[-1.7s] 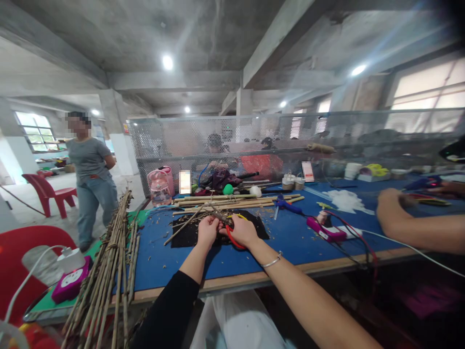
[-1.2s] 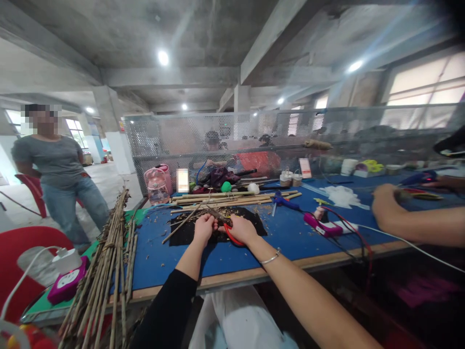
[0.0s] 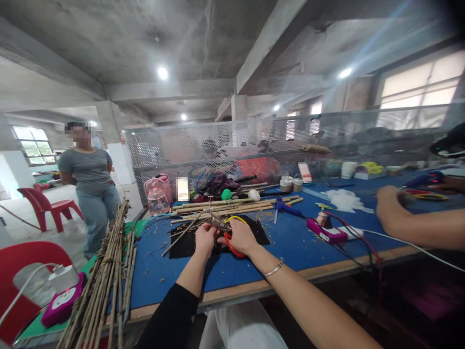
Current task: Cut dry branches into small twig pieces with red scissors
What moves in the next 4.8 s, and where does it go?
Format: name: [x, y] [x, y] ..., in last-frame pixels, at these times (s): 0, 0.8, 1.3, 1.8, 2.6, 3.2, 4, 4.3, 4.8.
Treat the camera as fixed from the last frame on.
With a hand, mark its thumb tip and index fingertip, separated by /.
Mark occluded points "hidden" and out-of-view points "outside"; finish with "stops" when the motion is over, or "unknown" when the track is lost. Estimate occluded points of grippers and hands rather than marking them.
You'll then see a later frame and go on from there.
red and yellow scissors: [225, 231] [226, 231] [227, 232] [227, 231] [228, 231] [250, 219] [228, 230] stops
short dry twig: [214, 224] [216, 225] [215, 225] [216, 225] [214, 224] [205, 221] [212, 222] stops
left hand: [219, 224]/[217, 226] [220, 226]/[217, 227] [218, 224]/[218, 225] [220, 226]/[220, 228] [215, 224]/[213, 225] [207, 222]/[206, 223] [213, 222]/[213, 223] [215, 224]/[217, 226] [214, 223]/[218, 226]
right hand: [220, 239]/[229, 227] [220, 238]/[230, 229] [221, 238]/[231, 231] [221, 237]/[231, 229] [222, 235]/[231, 230] [244, 214]/[246, 220] [222, 236]/[229, 225] [221, 239]/[228, 226] [220, 238]/[229, 231]

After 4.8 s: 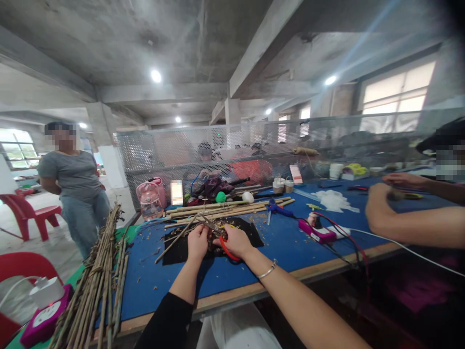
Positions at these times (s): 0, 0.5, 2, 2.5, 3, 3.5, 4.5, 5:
red and yellow scissors: [221, 235] [221, 235] [221, 236] [222, 235] [222, 234] [222, 235] [224, 222] [223, 222]
right hand: [215, 242]/[224, 235] [214, 238]/[224, 235] [215, 240]/[224, 235] [215, 241]/[225, 234] [217, 239]/[227, 233] [217, 239]/[225, 234] [218, 227]/[221, 225] [214, 226]/[219, 224]

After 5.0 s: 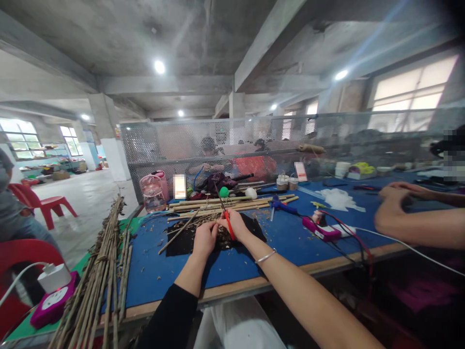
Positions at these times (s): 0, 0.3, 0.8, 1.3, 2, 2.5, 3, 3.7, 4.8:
red and yellow scissors: [227, 216] [225, 225] [224, 229] stops
right hand: [217, 220]/[222, 218] [219, 229]/[224, 223] [217, 237]/[224, 225] [218, 235]/[225, 229] [218, 236]/[227, 230] [218, 236]/[227, 232] [218, 237]/[226, 228] [217, 237]/[226, 230] [218, 237]/[227, 232]

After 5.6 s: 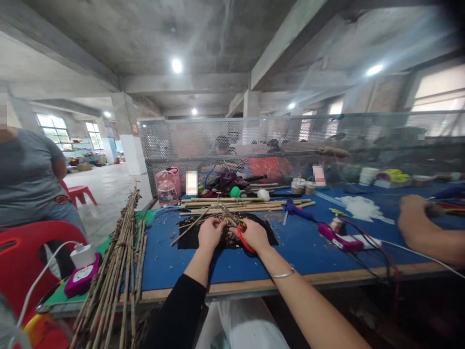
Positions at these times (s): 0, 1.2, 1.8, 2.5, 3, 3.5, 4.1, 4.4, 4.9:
red and yellow scissors: [239, 227] [246, 223] [246, 222] [245, 222] [257, 216] [262, 232] [270, 233] stops
long dry branch: [189, 228] [190, 216] [185, 220] [189, 221] [194, 219] [188, 225] stops
left hand: [219, 220]/[218, 222] [189, 220]/[189, 220] [183, 220]/[186, 220] [190, 221]/[191, 222] [194, 212]/[195, 216] [207, 214]/[205, 218] [213, 215]/[211, 218] [212, 216]/[209, 221] [210, 216]/[207, 222]
right hand: [232, 229]/[241, 228] [237, 224]/[243, 227] [236, 224]/[243, 228] [237, 224]/[244, 228] [250, 219]/[261, 224] [255, 234]/[258, 226] [224, 213]/[227, 215] [223, 214]/[226, 217] [224, 214]/[224, 218]

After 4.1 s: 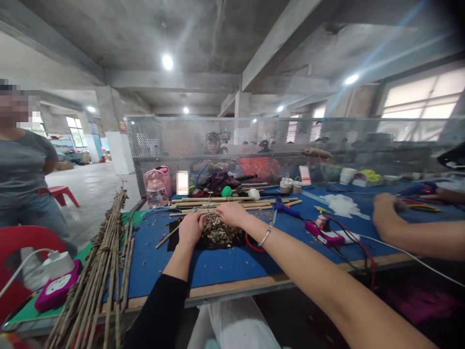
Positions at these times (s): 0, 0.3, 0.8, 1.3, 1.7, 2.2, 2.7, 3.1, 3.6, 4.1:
left hand: [205, 216]/[203, 219] [204, 217]/[201, 221] [202, 217]/[199, 223] [204, 214]/[203, 216] [206, 214]/[204, 212] [207, 216]/[211, 214] [201, 209]/[205, 210] [189, 216]/[187, 209] [215, 214]/[214, 209] [215, 215]/[217, 216]
right hand: [216, 213]/[219, 216] [215, 214]/[218, 217] [216, 215]/[216, 219] [213, 209]/[212, 211] [215, 206]/[213, 207] [222, 215]/[227, 220] [219, 195]/[219, 201] [216, 201]/[218, 203] [211, 207]/[216, 209] [215, 207]/[217, 212]

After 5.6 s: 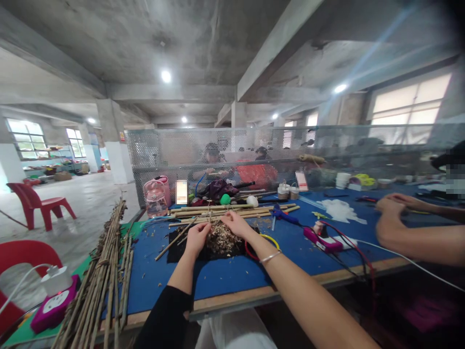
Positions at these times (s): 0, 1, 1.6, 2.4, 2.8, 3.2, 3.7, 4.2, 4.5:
red and yellow scissors: [259, 243] [248, 229] [242, 221] [246, 222] [244, 223] [224, 229] stops
left hand: [212, 225]/[213, 228] [208, 221]/[208, 221] [212, 224]/[207, 221] [213, 224]/[212, 221] [213, 224]/[212, 221] [216, 226]/[216, 223] [219, 229]/[219, 225] stops

